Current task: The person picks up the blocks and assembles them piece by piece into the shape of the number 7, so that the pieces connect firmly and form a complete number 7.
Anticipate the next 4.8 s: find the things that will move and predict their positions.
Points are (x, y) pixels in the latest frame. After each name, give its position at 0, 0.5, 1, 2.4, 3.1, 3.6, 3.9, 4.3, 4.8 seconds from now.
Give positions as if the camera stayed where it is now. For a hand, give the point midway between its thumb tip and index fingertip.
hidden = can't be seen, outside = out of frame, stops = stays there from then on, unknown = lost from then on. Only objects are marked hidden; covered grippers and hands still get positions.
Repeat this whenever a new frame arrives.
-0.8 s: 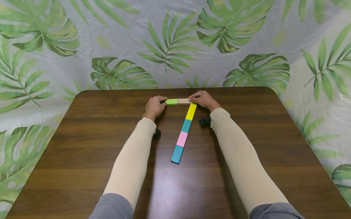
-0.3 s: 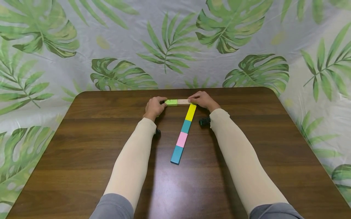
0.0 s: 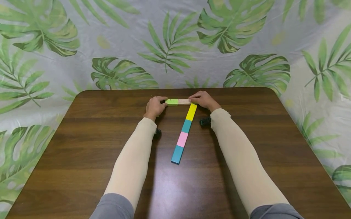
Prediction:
small yellow cube block: hidden (155, 113) (155, 113) (155, 108) (156, 104) (159, 103) (160, 102) stops
left hand: (170, 101) (164, 100) (154, 110) (156, 108) (158, 104) (160, 103) (162, 102) stops

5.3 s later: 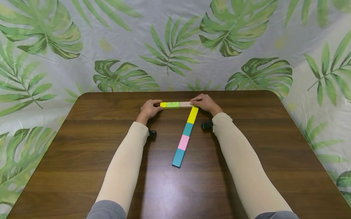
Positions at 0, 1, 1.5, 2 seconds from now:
left hand: (165, 104) (161, 103) (152, 114) (154, 125)
right hand: (193, 103) (195, 98) (198, 95) (198, 96)

